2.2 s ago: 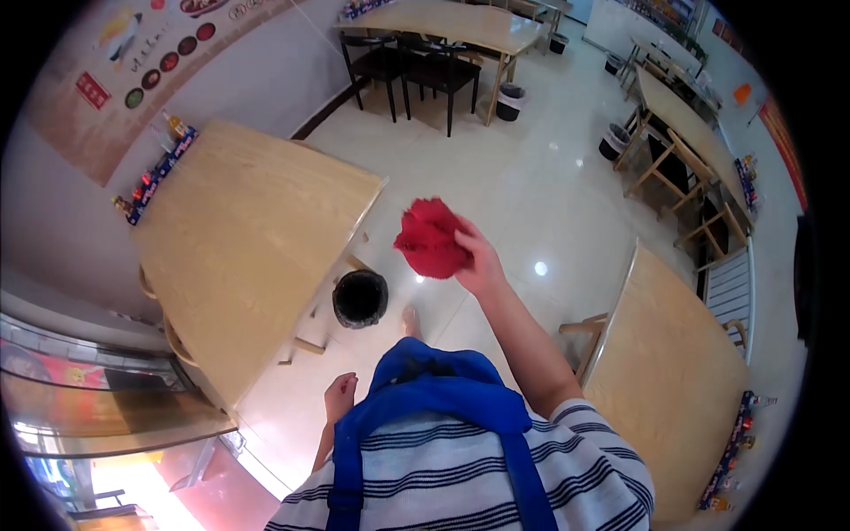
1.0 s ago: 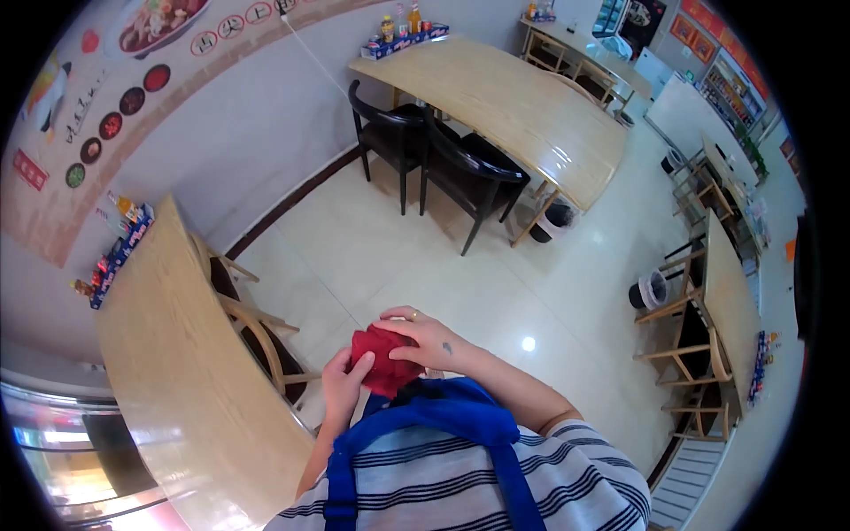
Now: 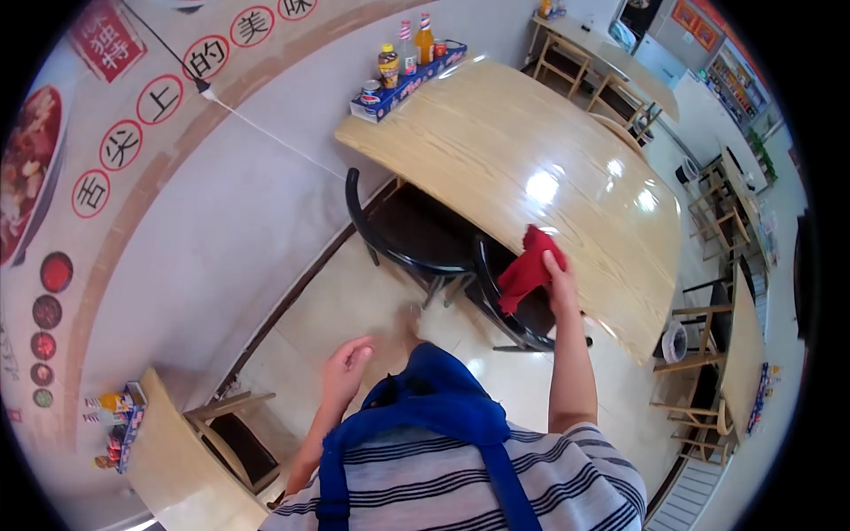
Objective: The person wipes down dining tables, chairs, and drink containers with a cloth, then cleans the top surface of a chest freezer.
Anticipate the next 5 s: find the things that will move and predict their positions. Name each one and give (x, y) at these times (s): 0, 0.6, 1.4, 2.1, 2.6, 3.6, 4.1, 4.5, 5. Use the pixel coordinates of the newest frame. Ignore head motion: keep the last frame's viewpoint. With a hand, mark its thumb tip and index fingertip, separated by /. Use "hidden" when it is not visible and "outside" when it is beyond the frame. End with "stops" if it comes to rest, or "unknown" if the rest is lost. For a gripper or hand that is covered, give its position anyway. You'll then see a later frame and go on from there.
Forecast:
red cloth: (530, 268) (404, 153) (400, 92) (382, 84) (353, 109) (379, 94) (400, 75) (430, 60) (422, 53)
left hand: (368, 351)/(367, 341) (332, 203)/(332, 202) (357, 111)/(359, 117) (359, 111)/(362, 111) (355, 113)/(358, 112) (364, 92)/(368, 109) (363, 96)/(366, 112) (362, 94)/(366, 109) (361, 102)/(366, 116)
right hand: (547, 252)/(549, 247) (388, 154)/(393, 141) (401, 88)/(406, 80) (363, 85)/(373, 81) (335, 111)/(338, 114) (387, 96)/(381, 93) (400, 73)/(394, 67) (431, 59)/(431, 56) (426, 48)/(424, 47)

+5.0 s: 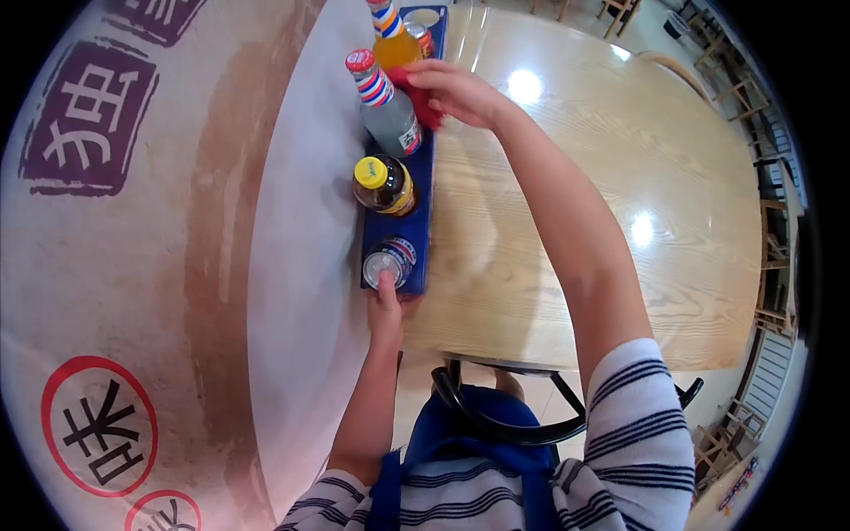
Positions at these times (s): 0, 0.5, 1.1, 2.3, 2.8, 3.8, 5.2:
red cloth: (417, 96) (438, 116) (447, 189) (505, 399) (458, 368) (461, 329) (633, 423)
black chair with curved back: (502, 392) (502, 392) (502, 392) (517, 407) (485, 396) (492, 391) (525, 388)
left hand: (377, 273)/(389, 267) (375, 267)/(387, 260) (372, 267)/(385, 259) (474, 404)/(463, 397) (461, 435)/(442, 432) (461, 435)/(439, 425) (640, 440)/(640, 419)
right hand: (421, 82)/(408, 76) (427, 100)/(404, 104) (457, 213)/(450, 200) (518, 407)/(512, 399) (463, 374)/(450, 365) (445, 337)/(440, 324) (635, 425)/(632, 414)

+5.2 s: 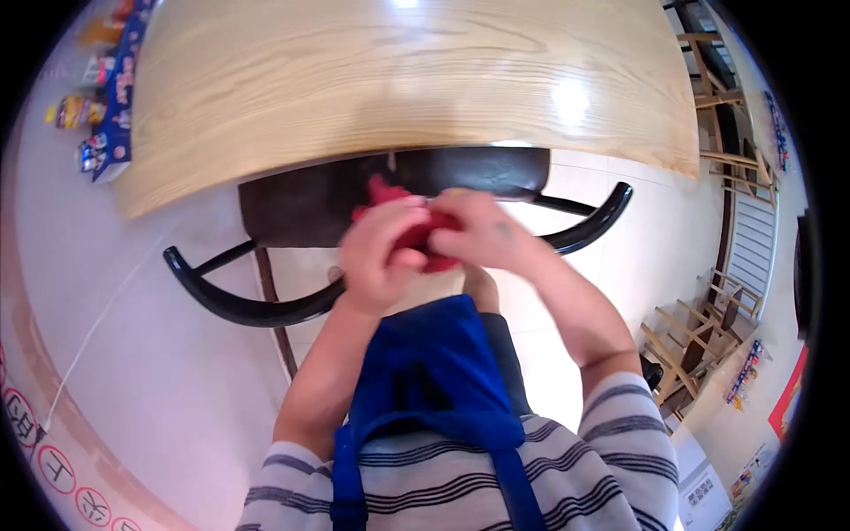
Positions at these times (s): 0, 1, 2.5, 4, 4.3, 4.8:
red cloth: (414, 228) (459, 199) (526, 217) (712, 307) (736, 288) (747, 284)
black chair with curved back: (505, 192) (479, 222) (488, 224) (555, 156) stops
left hand: (432, 257)/(419, 213) (531, 304)/(514, 273) (532, 293)/(520, 265) (664, 250)/(660, 235) (644, 211)/(634, 205) (748, 184)/(745, 180)
right hand: (438, 235)/(430, 219) (469, 227)/(452, 222) (523, 195)/(514, 189) (711, 320)/(712, 311) (736, 298)/(737, 290) (747, 295)/(747, 290)

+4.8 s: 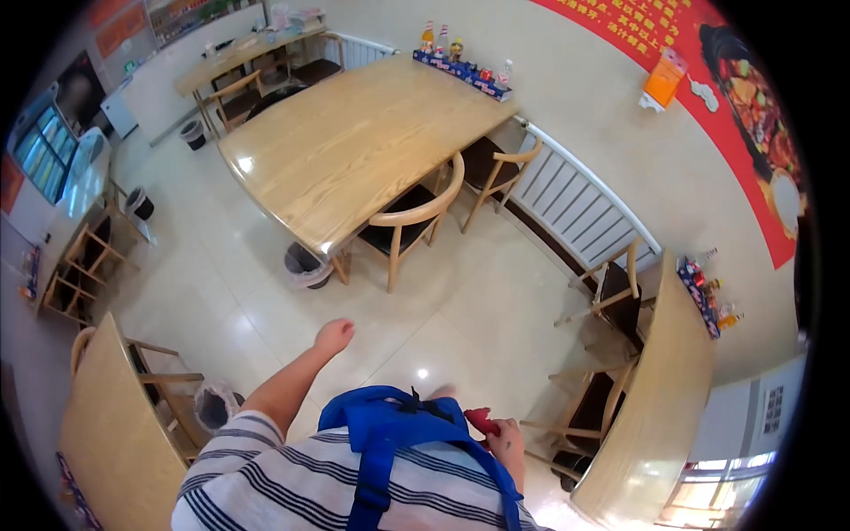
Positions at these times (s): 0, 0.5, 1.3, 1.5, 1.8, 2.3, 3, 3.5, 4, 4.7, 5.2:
red cloth: (481, 422) (544, 284) (545, 199) (516, 178) (476, 176) (412, 232) (425, 225) (413, 235) (457, 221) hidden hidden
wooden chair with black seat: (402, 226) (402, 226) (413, 227) (420, 235) (432, 245) (426, 252) (423, 253) (428, 250) (440, 251) (455, 200) (455, 200)
wooden chair with brown seat: (491, 169) (491, 169) (491, 169) (491, 169) (491, 169) (491, 169) (491, 169) (491, 169) (491, 169) (491, 169) (507, 179)
left hand: (352, 331)/(351, 327) (431, 290)/(426, 285) (445, 216)/(435, 213) (449, 232)/(447, 230) (486, 257)/(480, 252) (450, 268)/(439, 289) (453, 269)/(443, 290) (449, 267)/(439, 287) (433, 270)/(419, 288) (514, 155)/(499, 146) (523, 184)/(517, 182)
right hand: (491, 435)/(493, 422) (555, 288)/(551, 278) (553, 199)/(548, 193) (526, 175)/(519, 170) (480, 170)/(470, 169) (393, 227)/(387, 222) (433, 222)/(425, 223) (385, 234)/(381, 231) (462, 218)/(454, 220) (478, 179)/(470, 179) (474, 170)/(469, 168)

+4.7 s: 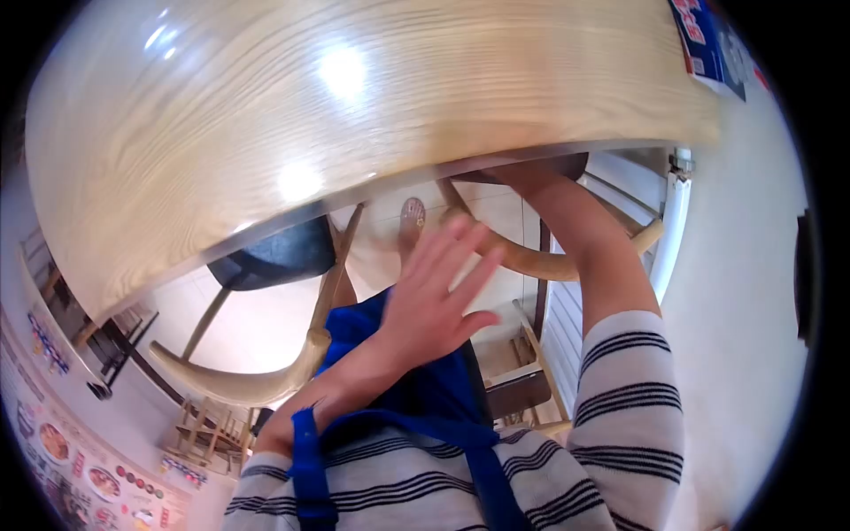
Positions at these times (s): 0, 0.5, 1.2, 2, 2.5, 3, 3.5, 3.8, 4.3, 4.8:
red cloth: hidden hidden (467, 209) (564, 225) (669, 194) hidden (712, 73) hidden hidden hidden
wooden chair with black seat: (266, 281) (266, 281) (266, 281) (270, 275) (227, 286) (237, 290) (232, 299) stops
wooden chair with brown seat: (545, 192) (520, 210) (527, 193) (548, 178) stops
left hand: (494, 314)/(492, 249) (481, 316)/(478, 300) (485, 320)/(479, 306) (328, 313)/(299, 263) (308, 277)/(273, 235) (319, 264)/(261, 235) (370, 235)/(346, 217) (392, 230)/(375, 218) (418, 244)/(405, 232) (415, 238)/(407, 226)
right hand: (470, 146)/(457, 130) (480, 123)/(478, 103) (470, 204)/(473, 204) (565, 248)/(578, 239) (687, 139)/(698, 125) unknown

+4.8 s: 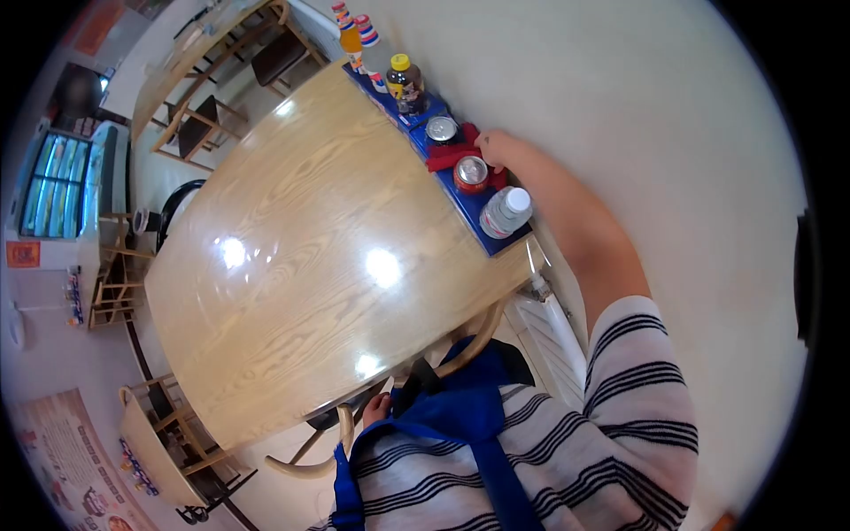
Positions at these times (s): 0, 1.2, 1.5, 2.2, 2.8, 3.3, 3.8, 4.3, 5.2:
red cloth: (460, 153) (456, 333) (504, 254) (462, 270) (288, 202) (339, 56) (351, 97) (435, 211) (286, 366)
left hand: (387, 396)/(388, 392) (518, 280)/(510, 225) (517, 204)/(501, 178) (359, 291)/(346, 278) (292, 298)/(274, 300) (290, 296)/(272, 299) (292, 298)/(274, 299) (295, 298)/(277, 301) outside
right hand: (490, 154)/(481, 154) (469, 312)/(456, 308) (509, 271)/(501, 260) (467, 306)/(464, 282) (277, 216)/(269, 202) (338, 65)/(347, 63) (354, 113)/(343, 97) (442, 247)/(428, 220) (292, 384)/(279, 369)

